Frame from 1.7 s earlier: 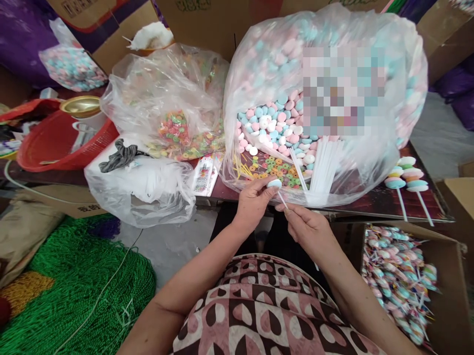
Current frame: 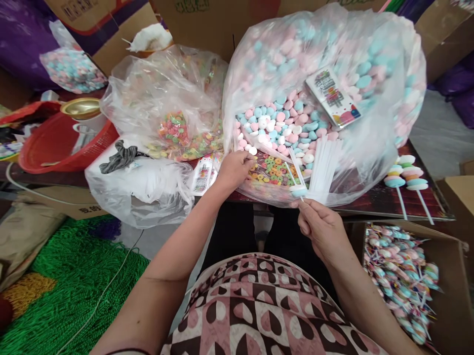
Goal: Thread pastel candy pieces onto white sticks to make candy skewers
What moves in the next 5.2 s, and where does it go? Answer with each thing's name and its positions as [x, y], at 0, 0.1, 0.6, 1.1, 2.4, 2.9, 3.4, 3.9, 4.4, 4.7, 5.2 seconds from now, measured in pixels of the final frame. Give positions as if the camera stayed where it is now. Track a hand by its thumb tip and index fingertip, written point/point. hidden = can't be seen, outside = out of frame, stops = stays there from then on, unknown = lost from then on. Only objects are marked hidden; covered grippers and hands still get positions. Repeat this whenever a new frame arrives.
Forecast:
white skewer stick: [302, 198] [301, 199] [292, 202] [286, 203] [289, 204] [288, 205] [285, 204] [301, 190] [302, 194] [302, 195] [312, 180]
blue and white marshmallow: [299, 192] [298, 193] [289, 195] [283, 196] [285, 197] [284, 197] [282, 196] [298, 183] [299, 188] [300, 189] [311, 168]
orange gummy ring: hidden hidden [254, 164] [265, 166] [270, 172] [267, 170] [277, 181] [296, 175] [297, 180] [297, 180] [309, 158]
white and pink marshmallow: hidden hidden hidden hidden hidden hidden hidden hidden hidden [253, 150] [284, 174]
left hand: [252, 162]/[255, 164] [251, 163]/[254, 166] [255, 168]/[255, 171] [269, 163]/[264, 166] [272, 169]/[270, 166] [271, 165]/[267, 166] [276, 174]/[279, 174] [269, 156]/[275, 150] [241, 148]/[245, 150] [250, 149]/[251, 148] [285, 170]/[279, 172]
right hand: [298, 201]/[291, 206] [297, 201]/[290, 206] [290, 205]/[280, 208] [284, 206]/[274, 208] [285, 206]/[276, 209] [284, 206]/[275, 209] [283, 205]/[275, 210] [295, 190]/[289, 197] [298, 195]/[289, 200] [299, 196]/[289, 201] [299, 183]/[293, 175]

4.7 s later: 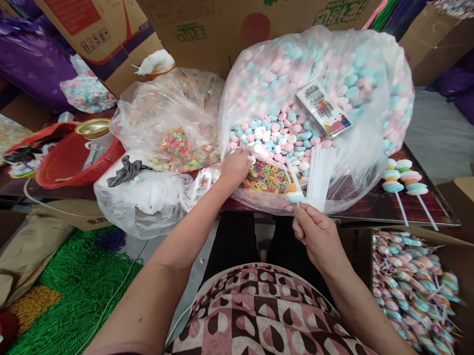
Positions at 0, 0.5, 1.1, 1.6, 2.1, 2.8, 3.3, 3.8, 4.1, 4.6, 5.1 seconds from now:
white skewer stick: [298, 203] [306, 189] [291, 196] [294, 196] [296, 195] [294, 197] [295, 206] [291, 215] [291, 216] [290, 218] [284, 218]
blue and white marshmallow: [295, 197] [304, 177] [287, 185] [290, 186] [293, 185] [291, 185] [291, 197] [286, 209] [286, 210] [285, 210] [280, 210]
orange gummy ring: [293, 188] [302, 167] [283, 177] [286, 177] [290, 175] [288, 177] [287, 190] [281, 202] [281, 202] [280, 203] [276, 202]
white and pink marshmallow: [251, 160] [279, 184] [282, 199] [282, 195] [284, 195] [284, 195] [271, 188] [264, 183] [265, 184] [267, 187] [269, 189]
left hand: [249, 159]/[250, 157] [279, 180]/[275, 182] [283, 187]/[277, 192] [286, 192]/[280, 190] [285, 194]/[278, 188] [285, 197]/[287, 190] [275, 184]/[273, 183] [269, 181]/[266, 171] [269, 185]/[268, 173] [266, 192]/[274, 181] [267, 192]/[275, 181]
right hand: [294, 205]/[286, 210] [293, 192]/[288, 184] [285, 196]/[288, 200] [287, 196]/[289, 197] [287, 197]/[290, 196] [284, 196]/[283, 193] [294, 207]/[286, 206] [290, 218]/[281, 218] [290, 218]/[280, 220] [290, 219]/[280, 220] [282, 220]/[272, 220]

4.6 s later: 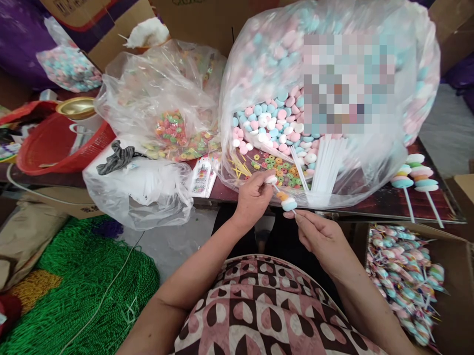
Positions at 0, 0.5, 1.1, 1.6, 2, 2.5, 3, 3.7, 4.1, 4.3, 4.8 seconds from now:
white skewer stick: [294, 212] [287, 212] [294, 210] [316, 202] [313, 201] [307, 204] [293, 209] [296, 203] [293, 208] stops
blue and white marshmallow: [289, 204] [284, 204] [292, 203] [315, 195] [311, 195] [305, 198] [291, 202] [294, 197] [290, 201] stops
orange gummy ring: [284, 196] [280, 195] [289, 195] [314, 186] [310, 186] [302, 190] [287, 195] [290, 189] [287, 193] stops
white and pink marshmallow: [270, 179] [273, 182] [286, 190] [312, 176] [308, 178] [299, 181] [283, 187] [287, 182] [283, 186] stops
left hand: [269, 184]/[278, 173] [271, 185]/[280, 173] [281, 199]/[298, 191] [269, 169]/[278, 160] [271, 172]/[274, 169] [268, 169]/[270, 167] [268, 174]/[270, 172] [278, 179]/[278, 180] [271, 174]/[271, 175] stops
right hand: [294, 213]/[282, 214] [287, 214]/[274, 214] [293, 210]/[285, 217] [315, 201]/[305, 205] [312, 202]/[302, 207] [306, 206]/[296, 209] [292, 209]/[281, 211] [294, 203]/[286, 208] [292, 207]/[282, 210] stops

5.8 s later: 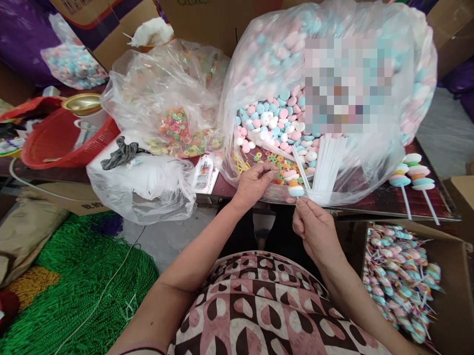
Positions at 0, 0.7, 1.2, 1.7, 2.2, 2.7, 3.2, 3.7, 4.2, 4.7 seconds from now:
white skewer stick: [298, 198] [312, 198] [306, 199] [292, 207] [292, 206] [294, 207] [293, 205] [290, 202] [292, 204] [302, 197]
blue and white marshmallow: [296, 191] [310, 191] [304, 193] [289, 200] [290, 199] [292, 201] [291, 198] [286, 195] [290, 199] [301, 191]
orange gummy ring: [293, 183] [309, 183] [302, 184] [286, 192] [287, 191] [289, 192] [288, 190] [282, 188] [291, 186] [300, 184]
white and pink marshmallow: [291, 176] [307, 176] [300, 178] [282, 185] [284, 184] [288, 185] [285, 183] [279, 182] [289, 180] [299, 177]
yellow gummy ring: hidden hidden hidden [270, 162] [275, 171] [285, 178] [282, 177] [287, 174] [292, 172] [297, 170]
left hand: [275, 170]/[277, 170] [264, 172]/[272, 169] [271, 178]/[271, 178] [270, 164]/[272, 165] [275, 171]/[276, 168] [279, 178]/[288, 175] [280, 168]/[284, 160] [281, 164]/[286, 174] [288, 174]/[294, 180] [284, 147]/[292, 145]
right hand: [295, 199]/[289, 206] [311, 197]/[302, 202] [304, 199]/[295, 203] [292, 207]/[281, 210] [292, 206]/[281, 209] [294, 206]/[284, 211] [293, 203]/[284, 210] [292, 205]/[283, 207] [286, 204]/[283, 216] [301, 197]/[293, 203]

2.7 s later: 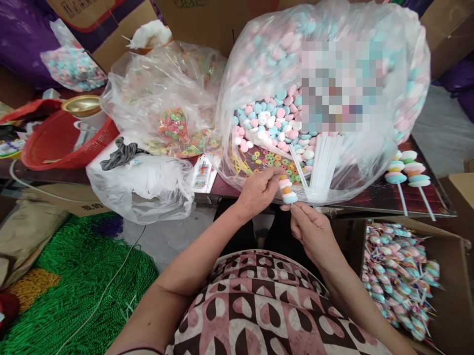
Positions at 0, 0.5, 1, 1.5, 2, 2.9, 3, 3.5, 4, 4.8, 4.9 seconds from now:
white skewer stick: [292, 204] [291, 202] [288, 200] [289, 202] [300, 195] [312, 194] [312, 195] [307, 197] [308, 178] [296, 173] [293, 173]
blue and white marshmallow: [290, 198] [288, 195] [283, 193] [287, 196] [299, 189] [311, 188] [311, 189] [306, 190] [307, 169] [294, 163] [290, 164]
orange gummy ring: [287, 190] [285, 187] [280, 186] [288, 184] [297, 181] [311, 180] [310, 180] [305, 182] [307, 160] [293, 155] [287, 157]
white and pink marshmallow: [285, 183] [282, 181] [277, 181] [286, 178] [296, 175] [311, 173] [310, 173] [304, 175] [306, 152] [291, 147] [284, 149]
yellow gummy ring: [282, 177] [279, 175] [284, 172] [289, 170] [294, 168] [310, 165] [310, 166] [304, 168] [305, 144] [288, 140] [281, 142]
pink marshmallow: hidden hidden hidden hidden hidden hidden hidden hidden [276, 166] [287, 175] [284, 176]
left hand: [277, 176]/[286, 173] [276, 166]/[281, 159] [278, 162]/[283, 172] [285, 172]/[292, 178] [282, 146]/[290, 144] [272, 143]/[276, 141] [272, 143]/[277, 141] [273, 143]/[276, 142] [287, 163]/[286, 163] [281, 165]/[287, 162] [280, 163]/[287, 160]
right hand: [291, 204]/[282, 208] [291, 201]/[282, 207] [289, 202]/[281, 205] [284, 202]/[281, 214] [298, 194]/[291, 200] [312, 194]/[302, 199] [312, 195]/[301, 199] [307, 197]/[298, 202] [302, 180]/[297, 179] [287, 173]/[285, 172] [285, 174]/[283, 170]

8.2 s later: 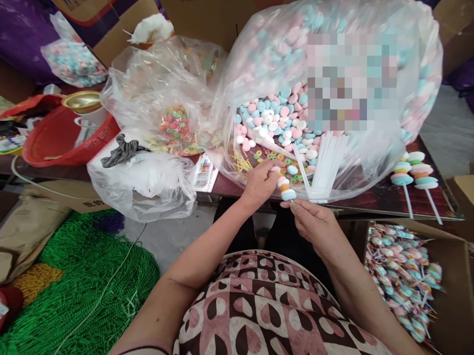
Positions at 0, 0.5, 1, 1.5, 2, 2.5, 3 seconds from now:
white skewer stick: [292, 201] [292, 197] [291, 195] [295, 193] [292, 193] [287, 193] [285, 195]
blue and white marshmallow: [289, 195] [289, 191] [289, 189] [292, 187] [289, 186] [285, 186] [281, 189]
white and pink marshmallow: [283, 181] [284, 179] [283, 176] [283, 175] [283, 175] [278, 174] [274, 177]
yellow gummy ring: [280, 176] [281, 173] [281, 171] [279, 170] [279, 170] [275, 167] [271, 170]
pink marshmallow: [276, 171] [276, 169] [276, 168] [273, 164] [275, 165] [271, 160] [267, 164]
left hand: [272, 172]/[285, 165] [272, 172]/[285, 165] [271, 171]/[284, 164] [273, 167]/[278, 153] [272, 169]/[283, 157] [268, 160]/[274, 148] [262, 156]/[271, 155]
right hand: [288, 201]/[279, 204] [288, 198]/[279, 200] [287, 195]/[279, 197] [290, 195]/[290, 197] [289, 193]/[287, 196] [285, 193]/[280, 196] [282, 197]/[279, 196]

